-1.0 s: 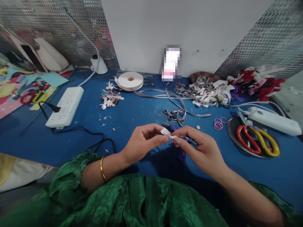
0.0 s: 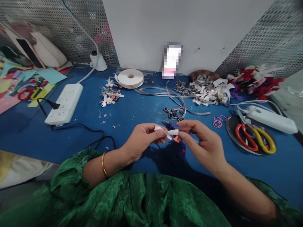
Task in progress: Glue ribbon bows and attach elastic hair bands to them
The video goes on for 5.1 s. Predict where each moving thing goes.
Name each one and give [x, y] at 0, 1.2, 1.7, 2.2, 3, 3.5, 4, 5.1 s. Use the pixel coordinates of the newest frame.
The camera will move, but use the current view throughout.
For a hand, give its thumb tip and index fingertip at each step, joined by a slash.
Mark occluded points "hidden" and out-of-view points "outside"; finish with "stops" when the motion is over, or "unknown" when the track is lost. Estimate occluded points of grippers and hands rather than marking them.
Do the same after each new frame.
white ribbon bow: [167, 132] [172, 149] [171, 155] [174, 159] [174, 150] [175, 143] [175, 139] [171, 144]
left hand: [169, 132]/[169, 135] [177, 143]/[168, 145] [177, 144]/[167, 153] [174, 152]/[163, 161] [175, 143]/[163, 154] [178, 147]/[173, 145] [174, 140]/[174, 143] [174, 144]/[173, 143]
right hand: [181, 132]/[179, 126] [174, 150]/[177, 152] [177, 157]/[178, 161] [165, 161]/[178, 170] [172, 154]/[181, 162] [186, 148]/[180, 156] [193, 145]/[193, 138] [177, 146]/[177, 146]

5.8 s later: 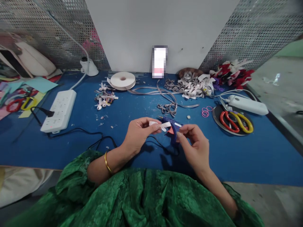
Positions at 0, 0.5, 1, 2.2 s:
white ribbon bow: [160, 125] [155, 119] [148, 113] [154, 115]
blue hot glue gun: [173, 127] [174, 129] [182, 127] [176, 119]
left hand: [163, 125]/[161, 124] [157, 118]/[156, 118] [150, 112]/[148, 111] [155, 115]/[153, 112]
right hand: [177, 133]/[180, 132] [169, 137]/[178, 136] [185, 134]/[183, 134] [177, 136]/[176, 132]

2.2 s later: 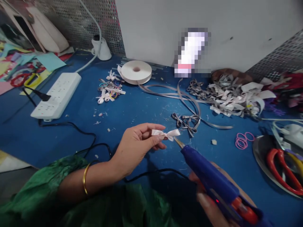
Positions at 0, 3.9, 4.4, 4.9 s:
blue hot glue gun: [218, 186] [204, 184] [200, 183] [200, 182]
left hand: [167, 136]/[166, 128] [169, 140]/[168, 137] [168, 140]/[168, 137] [167, 142]/[166, 136]
right hand: [198, 189]/[196, 177] [194, 191]/[194, 180] [191, 190]/[193, 182] unknown

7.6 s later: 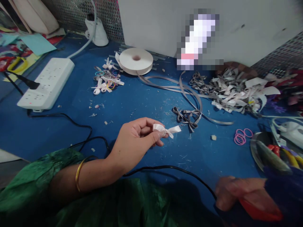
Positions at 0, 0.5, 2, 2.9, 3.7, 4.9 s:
white ribbon bow: [167, 131] [159, 117] [184, 144] [180, 140] [180, 142] [182, 149]
blue hot glue gun: hidden [222, 159] [188, 162] stops
pink elastic hair band: [248, 132] [248, 132] hidden [256, 115] [183, 155] [182, 158]
left hand: [167, 131]/[165, 129] [159, 119]/[155, 115] [186, 146]/[179, 140] [181, 143]/[177, 138] [181, 147]/[177, 141] [189, 155]/[181, 150]

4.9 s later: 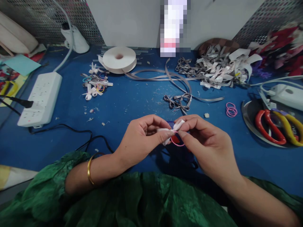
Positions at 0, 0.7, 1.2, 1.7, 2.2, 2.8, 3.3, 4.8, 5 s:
small pale square piece: [207, 115] [207, 115] [207, 115] [207, 115] [207, 115] [207, 115] [206, 115] [176, 136] [175, 136]
left hand: [178, 133]/[172, 130] [173, 133]/[171, 133] [171, 133]/[171, 132] [174, 134]/[170, 131] [173, 136]/[171, 130] [173, 134]/[171, 130] [172, 130]/[168, 128] [172, 135]/[172, 131] [171, 135]/[172, 132]
right hand: [179, 131]/[181, 135] [177, 132]/[178, 136] [175, 133]/[176, 126] [177, 132]/[176, 130] [177, 135]/[177, 133] [177, 132]/[176, 129] [211, 113]/[210, 114] [181, 141]/[177, 143] [181, 142]/[177, 144]

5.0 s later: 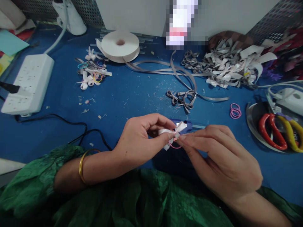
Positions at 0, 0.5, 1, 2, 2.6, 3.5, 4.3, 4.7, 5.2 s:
small pale square piece: [178, 135] [180, 135] [184, 134] [183, 133] [185, 133] [185, 135] [185, 136] [185, 135] [180, 136]
right hand: [183, 142]/[181, 145] [184, 141]/[185, 141] [186, 135]/[189, 134] [185, 136]/[188, 135] [186, 136]/[190, 135] [188, 138]/[190, 136] [188, 141]/[192, 139] [188, 141]/[192, 139] [183, 141]/[186, 143]

